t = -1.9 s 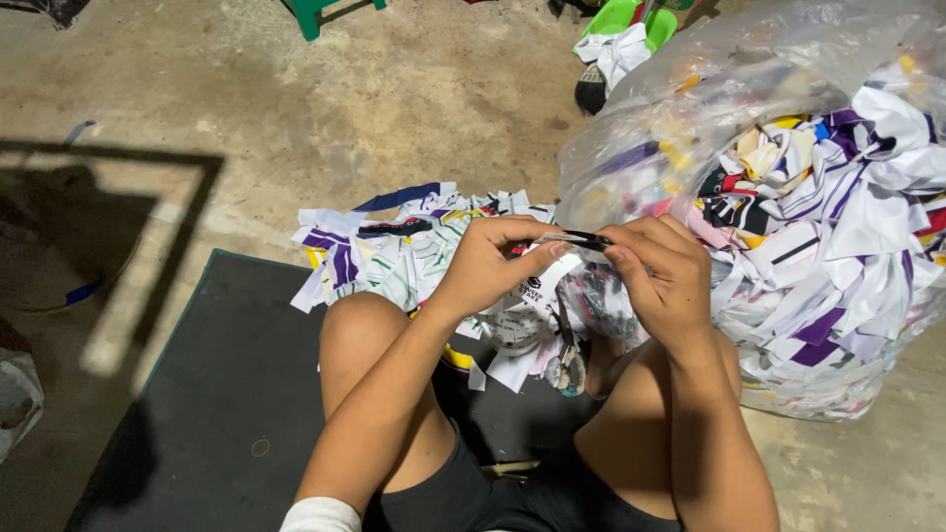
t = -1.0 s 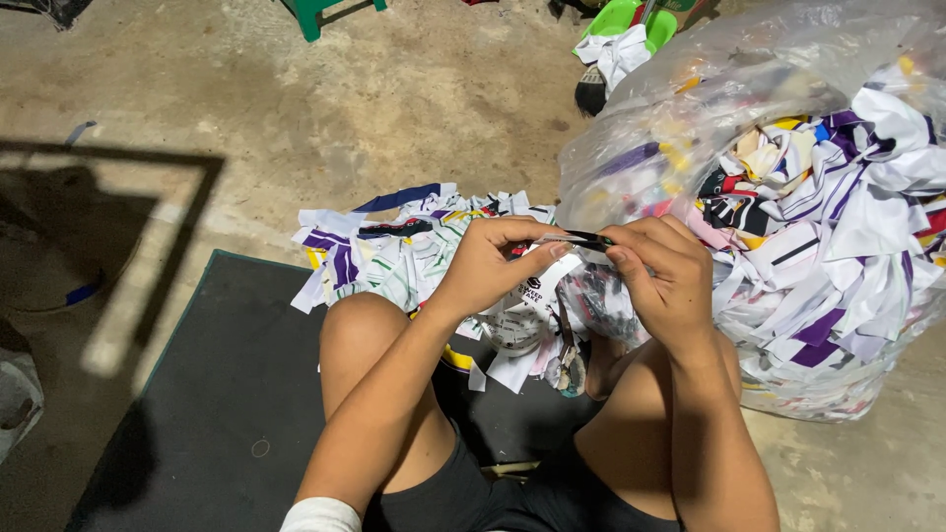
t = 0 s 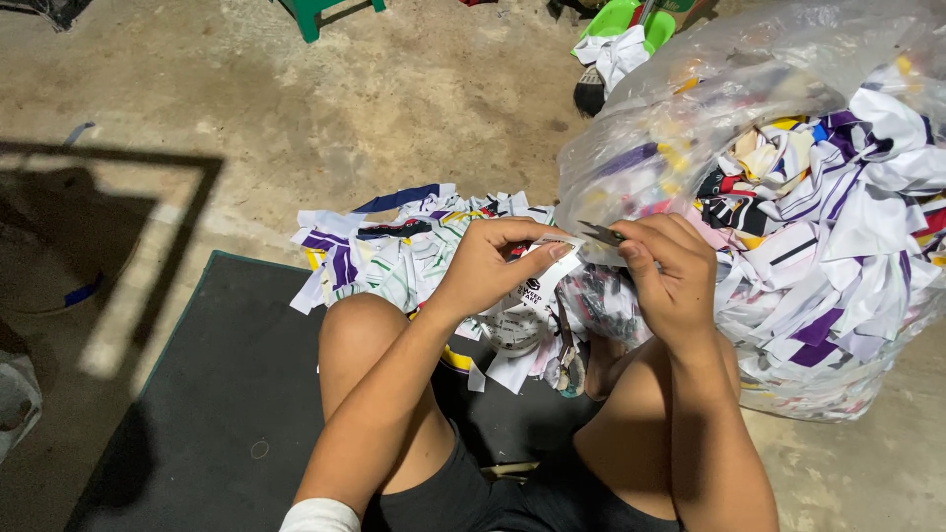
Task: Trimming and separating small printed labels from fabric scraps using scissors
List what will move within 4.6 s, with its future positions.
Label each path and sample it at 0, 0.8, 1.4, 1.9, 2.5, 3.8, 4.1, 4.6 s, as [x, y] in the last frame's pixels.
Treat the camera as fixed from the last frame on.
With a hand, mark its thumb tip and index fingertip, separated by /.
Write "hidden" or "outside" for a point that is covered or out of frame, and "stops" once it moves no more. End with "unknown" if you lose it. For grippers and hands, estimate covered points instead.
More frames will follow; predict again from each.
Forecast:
red-handled thread snips: [603, 233] [584, 242] [600, 235] [584, 242] [583, 242] [616, 243] [627, 241] [623, 249]
white printed fabric label: [547, 276] [546, 280] [547, 278] [544, 280] [545, 281] [556, 285] [559, 298] [559, 294]
left hand: [562, 250]/[572, 237] [562, 254]/[570, 241] [563, 251]/[573, 238] [563, 253]/[571, 241] [564, 253]/[572, 241] [572, 267]/[582, 255] [577, 286]/[589, 276] [576, 284]/[585, 277]
right hand: [624, 238]/[609, 228] [606, 246]/[596, 235] [622, 242]/[608, 226] [602, 249]/[596, 234] [601, 249]/[594, 235] [594, 254]/[587, 239] [598, 244]/[595, 249] [585, 256]/[589, 259]

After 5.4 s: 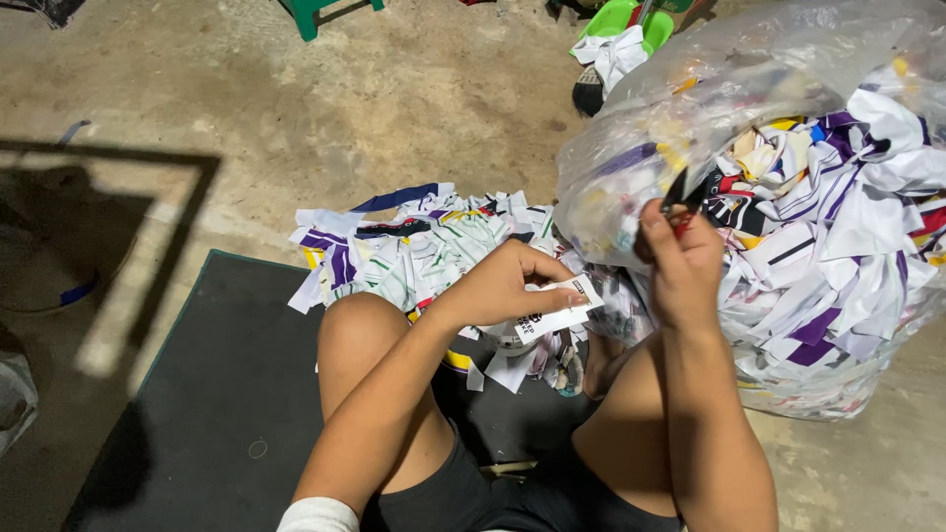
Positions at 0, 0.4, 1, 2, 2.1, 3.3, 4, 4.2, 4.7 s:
red-handled thread snips: [681, 204] [629, 274] [580, 244] [599, 232] [585, 238] [617, 228] [608, 191] [568, 205] hidden
white printed fabric label: [557, 307] [555, 287] [554, 287] [556, 282] [556, 282] [557, 280] [548, 221] [523, 226] hidden
white printed fabric strip: hidden hidden hidden hidden hidden hidden [494, 217] [470, 218] [484, 217]
left hand: [577, 296]/[588, 292] [574, 275]/[580, 271] [569, 268]/[578, 263] [572, 267]/[579, 263] [573, 267]/[579, 262] [572, 263]/[578, 260] [485, 191]/[489, 182] [470, 180]/[471, 168] [483, 192]/[487, 182]
right hand: [645, 215]/[640, 232] [605, 283]/[599, 277] [596, 261]/[581, 232] [614, 246]/[600, 224] [604, 250]/[593, 227] [635, 233]/[614, 217] [591, 203]/[594, 211] [554, 216]/[558, 221] [534, 319]/[536, 322]

